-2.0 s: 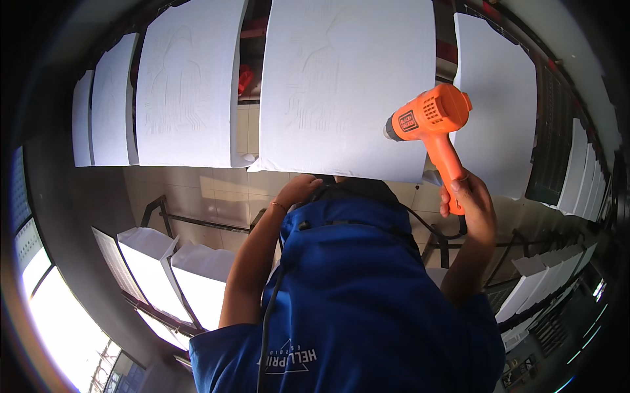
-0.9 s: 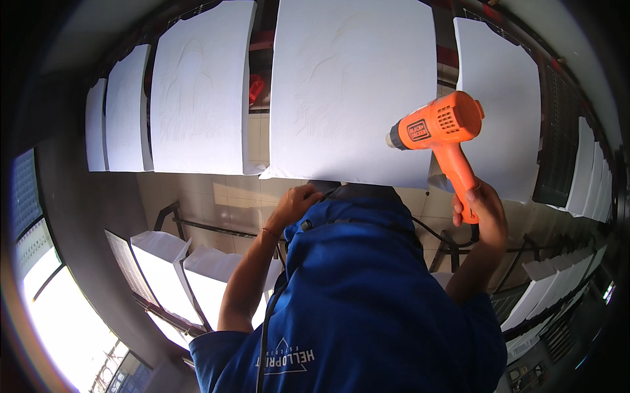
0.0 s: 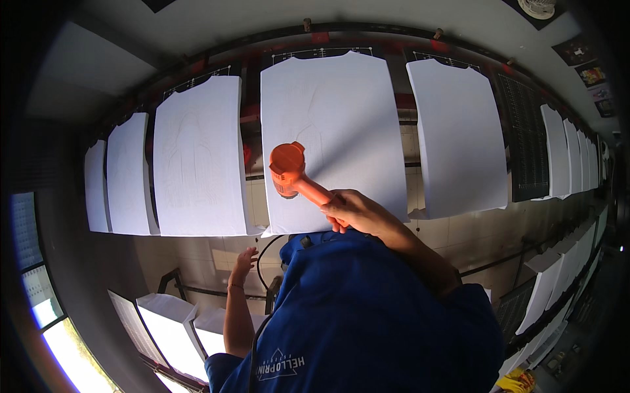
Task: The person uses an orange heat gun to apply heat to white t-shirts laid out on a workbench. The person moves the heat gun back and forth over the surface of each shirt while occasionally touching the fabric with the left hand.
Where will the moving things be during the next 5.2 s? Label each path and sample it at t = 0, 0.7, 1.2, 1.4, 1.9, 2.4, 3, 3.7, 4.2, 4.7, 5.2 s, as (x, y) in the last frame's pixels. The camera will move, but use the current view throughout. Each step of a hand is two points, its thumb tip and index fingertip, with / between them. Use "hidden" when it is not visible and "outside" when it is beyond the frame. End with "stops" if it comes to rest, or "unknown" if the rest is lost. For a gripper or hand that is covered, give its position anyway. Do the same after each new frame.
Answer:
orange corded heat gun: (294, 178) (417, 168) (517, 141) (513, 109) (482, 78) (478, 80) (465, 74) (467, 95) (484, 91) (486, 81) (498, 88)
left hand: (251, 250)/(258, 250) (302, 252)/(298, 261) (391, 241)/(389, 247) (403, 236)/(398, 240) (362, 203)/(363, 201) (311, 202)/(292, 205) (313, 200)/(294, 203) (328, 192)/(308, 191) (406, 137)/(392, 118) stops
right hand: (325, 207)/(328, 212) (433, 211)/(427, 209) (521, 172)/(515, 168) (521, 133)/(515, 138) (491, 96)/(487, 103) (491, 103)/(487, 110) (479, 98)/(476, 106) (485, 121)/(481, 127) (497, 114)/(494, 121) (498, 98)/(495, 104) (509, 107)/(507, 115)

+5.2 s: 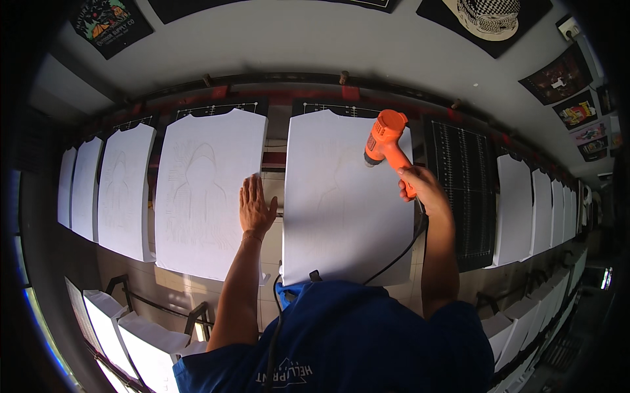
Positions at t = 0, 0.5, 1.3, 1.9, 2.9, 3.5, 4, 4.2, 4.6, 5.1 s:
orange corded heat gun: (387, 142) (396, 135) (420, 147) (410, 165) (340, 174) (320, 199) (406, 191) (419, 196) (318, 196) (423, 210)
right hand: (400, 169)/(399, 178) (403, 158)/(402, 167) (416, 174)/(413, 181) (416, 195)/(412, 199) (356, 204)/(355, 212) (343, 230)/(344, 235) (408, 220)/(405, 226) (416, 221)/(412, 228) (333, 233)/(332, 238) (423, 237)/(419, 243)

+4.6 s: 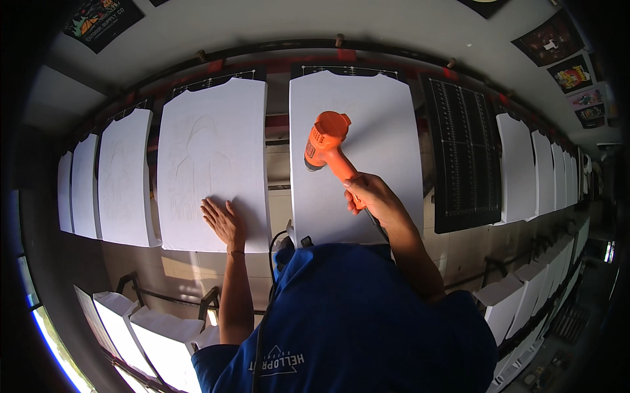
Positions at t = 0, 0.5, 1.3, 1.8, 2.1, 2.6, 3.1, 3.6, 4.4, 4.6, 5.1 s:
orange corded heat gun: (328, 145) (432, 156) (375, 161) (431, 168) (364, 166) (389, 170) (399, 175) (327, 194) (349, 196) (360, 191) (375, 191)
left hand: (227, 203)/(206, 199) (223, 218)/(204, 219) unknown
right hand: (346, 181)/(345, 188) (436, 183)/(432, 191) (390, 192)/(387, 200) (439, 196)/(434, 202) (382, 200)/(379, 208) (404, 204)/(399, 211) (405, 209)/(400, 217) (352, 230)/(351, 233) (373, 231)/(374, 234) (380, 226)/(381, 232) (399, 224)/(399, 229)

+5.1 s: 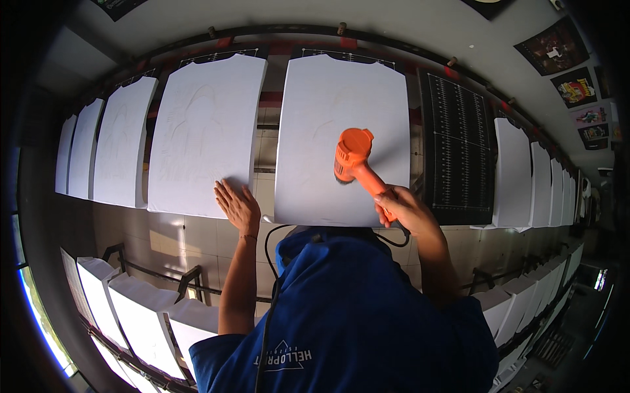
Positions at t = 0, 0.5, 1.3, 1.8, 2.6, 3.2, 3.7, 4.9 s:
orange corded heat gun: (354, 160) (372, 163) (398, 147) (409, 150) (416, 156) (384, 128) (365, 121) (538, 217)
left hand: (243, 187)/(222, 180) (262, 189)/(240, 181) (313, 175)/(297, 155) unknown
right hand: (377, 196)/(377, 203) (391, 199)/(389, 206) (405, 184)/(401, 192) (414, 189)/(409, 197) (421, 190)/(414, 202) (388, 161)/(380, 171) (359, 157)/(349, 165) (530, 235)/(527, 232)

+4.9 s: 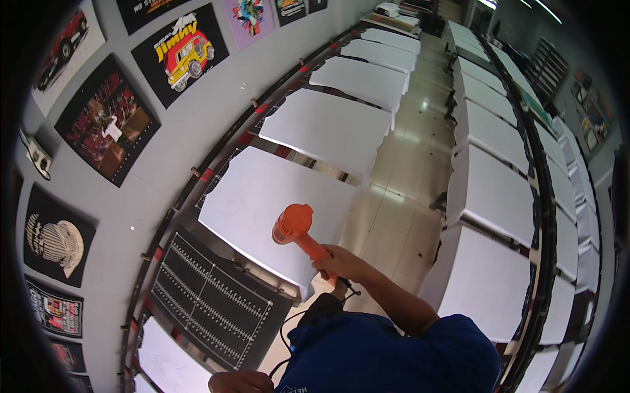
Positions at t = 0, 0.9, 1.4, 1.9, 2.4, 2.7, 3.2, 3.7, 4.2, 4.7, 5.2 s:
orange corded heat gun: (298, 232) (214, 171) (212, 180) (218, 187) (208, 198) (204, 194) (216, 208) (227, 191) (219, 173) (226, 168) (229, 155)
left hand: outside (262, 332)/(261, 326) (278, 360)/(275, 356) (279, 369)/(276, 364) (277, 372)/(275, 368) (279, 373)/(278, 371) (275, 363)/(277, 356) (270, 360)/(270, 355) (273, 351)/(285, 347) (266, 307)/(277, 298) (285, 252)/(281, 265)
right hand: (316, 264)/(315, 262) (228, 169)/(232, 176) (224, 179)/(229, 183) (232, 184)/(236, 188) (223, 192)/(227, 197) (220, 194)/(225, 196) (233, 202)/(236, 207) (244, 185)/(247, 190) (235, 173)/(238, 177) (241, 169)/(246, 172) (243, 157)/(247, 161)

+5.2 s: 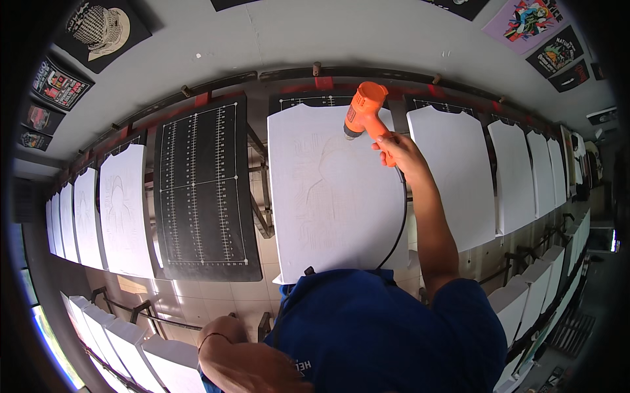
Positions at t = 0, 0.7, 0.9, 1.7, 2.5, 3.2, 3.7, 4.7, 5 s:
orange corded heat gun: (368, 115) (384, 120) (383, 125) (380, 140) (397, 160) (326, 169) (296, 201) (329, 191) (326, 195)
left hand: outside outside/(312, 387) outside/(311, 392) outside/(307, 388) (235, 279)/(244, 295) (205, 285)/(212, 289) (199, 272)/(206, 273) stops
right hand: (379, 138)/(376, 141) (391, 146)/(388, 150) (396, 148)/(392, 151) (395, 165)/(391, 167) (408, 187)/(403, 186) (341, 198)/(337, 197) (319, 226)/(317, 220) (346, 223)/(341, 217) (346, 228)/(341, 221)

